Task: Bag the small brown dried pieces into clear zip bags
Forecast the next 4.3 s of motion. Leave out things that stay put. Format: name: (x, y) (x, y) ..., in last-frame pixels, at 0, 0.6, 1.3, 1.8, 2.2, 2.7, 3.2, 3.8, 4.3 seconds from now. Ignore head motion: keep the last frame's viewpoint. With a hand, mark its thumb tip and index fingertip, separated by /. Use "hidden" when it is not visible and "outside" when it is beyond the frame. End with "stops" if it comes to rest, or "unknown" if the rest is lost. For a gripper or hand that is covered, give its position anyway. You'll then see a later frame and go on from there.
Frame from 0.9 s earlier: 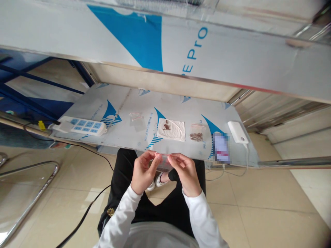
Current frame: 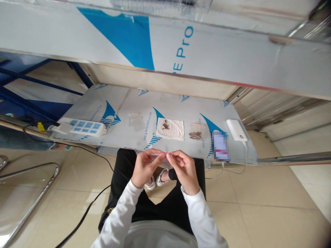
small clear zip bag: (165, 161) (167, 160) (197, 130) stops
small clear zip bag: (136, 122) (136, 122) (136, 122) (137, 125) (149, 140) (154, 157) (153, 157) (148, 157) (142, 158)
left hand: (165, 156)/(164, 155) (165, 153)/(166, 154) (143, 137)/(143, 140) (137, 128)/(137, 127) (149, 147)/(148, 143) (155, 153)/(156, 154) (154, 162)/(152, 167) (156, 157)/(153, 152) (150, 157)/(147, 154)
right hand: (168, 157)/(169, 157) (175, 154)/(172, 155) (203, 123)/(207, 122) (184, 155)/(185, 150) (156, 144)/(157, 140) (155, 163)/(154, 152) (162, 159)/(156, 158) (163, 139)/(162, 135) (165, 127)/(163, 126)

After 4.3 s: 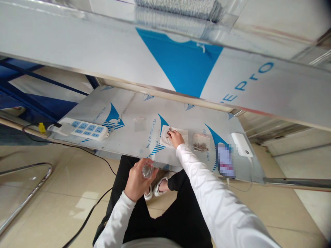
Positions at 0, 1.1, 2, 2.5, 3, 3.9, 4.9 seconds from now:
small clear zip bag: (147, 172) (149, 168) (152, 166) (147, 167) (145, 168) (147, 170) (148, 169)
small brown dried piece: hidden hidden hidden (170, 137) (172, 137) (151, 166) hidden
left hand: (155, 170)/(152, 165) (157, 166)/(154, 161) (161, 165)/(158, 161) (156, 165)/(153, 161) (155, 165)/(151, 161) (158, 168)/(155, 163) (159, 166)/(155, 163)
right hand: (170, 136)/(167, 135) (166, 141)/(166, 139) (165, 153)/(161, 151) (170, 138)/(167, 136) (172, 138)/(170, 136) (154, 167)/(151, 164) (173, 139)/(173, 140)

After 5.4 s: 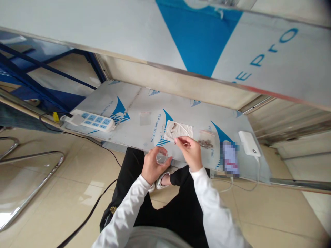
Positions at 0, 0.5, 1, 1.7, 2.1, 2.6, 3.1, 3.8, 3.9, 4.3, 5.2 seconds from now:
small clear zip bag: (161, 159) (171, 165) (171, 165) (173, 166) (172, 167) (176, 168) (209, 148) (207, 139) stops
small clear zip bag: (145, 118) (145, 118) (145, 118) (145, 118) (145, 118) (145, 118) (145, 118) (145, 118) (145, 118) (151, 135) (162, 159)
left hand: (169, 159)/(165, 155) (178, 172)/(174, 157) (171, 161)/(169, 161) (172, 162)/(171, 162) (174, 164)/(172, 163) (175, 164)/(176, 167) (165, 153)/(172, 161) (148, 129)/(145, 124) (148, 128)/(147, 123) (149, 144)/(151, 142) (162, 158)/(160, 159)
right hand: (175, 140)/(174, 141) (177, 168)/(176, 169) (177, 164)/(176, 158) (178, 164)/(177, 164) (180, 164)/(181, 168) (182, 164)/(182, 168) (210, 139)/(207, 139) (219, 146)/(223, 141) (213, 160)/(214, 153) (176, 168)/(173, 165) (171, 164)/(165, 157)

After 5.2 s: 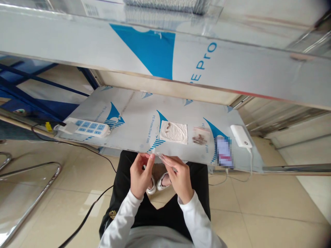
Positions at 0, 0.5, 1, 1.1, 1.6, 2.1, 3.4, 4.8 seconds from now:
small clear zip bag: (157, 158) (157, 161) (156, 162) (161, 174) (151, 165) (143, 160) (131, 160) (140, 156)
left hand: (156, 157)/(155, 159) (161, 166)/(162, 164) (160, 173)/(160, 177) (164, 178)/(165, 169) (160, 167)/(157, 163) (152, 165)/(150, 162) (147, 162)/(144, 160) (157, 157)/(154, 154)
right hand: (166, 162)/(160, 156) (163, 164)/(159, 159) (164, 169)/(157, 166) (164, 171)/(159, 167) (170, 130)/(170, 131) (169, 123)/(169, 123) (171, 126)/(170, 124) (168, 127)/(169, 128)

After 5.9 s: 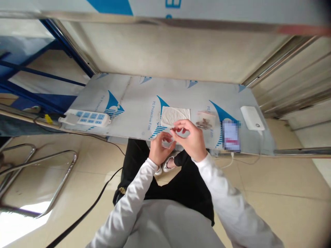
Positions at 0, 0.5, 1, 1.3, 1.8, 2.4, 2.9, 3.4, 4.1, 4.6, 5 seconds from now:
small clear zip bag: (166, 144) (178, 152) (168, 153) (166, 155) (167, 153) (166, 154) (166, 154) (169, 153) (205, 118) hidden hidden
stack of filled clear zip bags: (205, 123) (205, 123) (205, 123) (205, 123) (205, 123) (205, 123) (205, 123) (205, 123) (205, 123) (203, 120) (206, 115)
left hand: (174, 143)/(171, 138) (184, 160)/(180, 142) (166, 149)/(164, 149) (165, 151)/(164, 151) (167, 150)/(166, 150) (169, 152)/(169, 151) (166, 150)/(165, 151) (164, 148)/(168, 149) (152, 146)/(155, 145) (153, 146)/(154, 145) (154, 148)/(156, 148)
right hand: (171, 129)/(172, 123) (180, 157)/(180, 159) (173, 152)/(173, 148) (169, 152)/(169, 151) (172, 151)/(171, 151) (170, 152)/(169, 153) (170, 150)/(170, 151) (175, 149)/(170, 151) (207, 114)/(210, 111) (202, 114)/(202, 111) (208, 113)/(209, 110)

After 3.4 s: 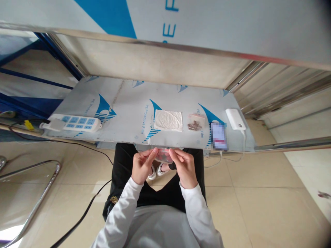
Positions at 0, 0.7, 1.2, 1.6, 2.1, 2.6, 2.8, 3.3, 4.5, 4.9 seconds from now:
small clear zip bag: (163, 155) (196, 120) hidden hidden hidden hidden hidden hidden hidden hidden
stack of filled clear zip bags: (195, 125) (195, 125) (194, 122) (197, 118) (193, 113) (132, 104) (132, 114) stops
small clear zip bag: hidden hidden hidden hidden hidden hidden hidden (133, 122) (158, 154) (160, 156)
left hand: (158, 150)/(162, 151) (146, 149)/(149, 148) (147, 149)/(148, 148) (149, 151)/(150, 151) (147, 152)/(150, 152) (122, 159)/(129, 157) (117, 161)/(125, 159) (121, 158)/(128, 157) (161, 150)/(161, 151) (161, 154)/(161, 157)
right hand: (169, 151)/(164, 153) (197, 117)/(200, 114) (193, 116)/(193, 114) (198, 116)/(199, 113) (194, 108)/(196, 107) (132, 108)/(131, 107) (128, 124)/(130, 123) (132, 117)/(132, 119) (160, 154)/(158, 152) (162, 156)/(159, 160)

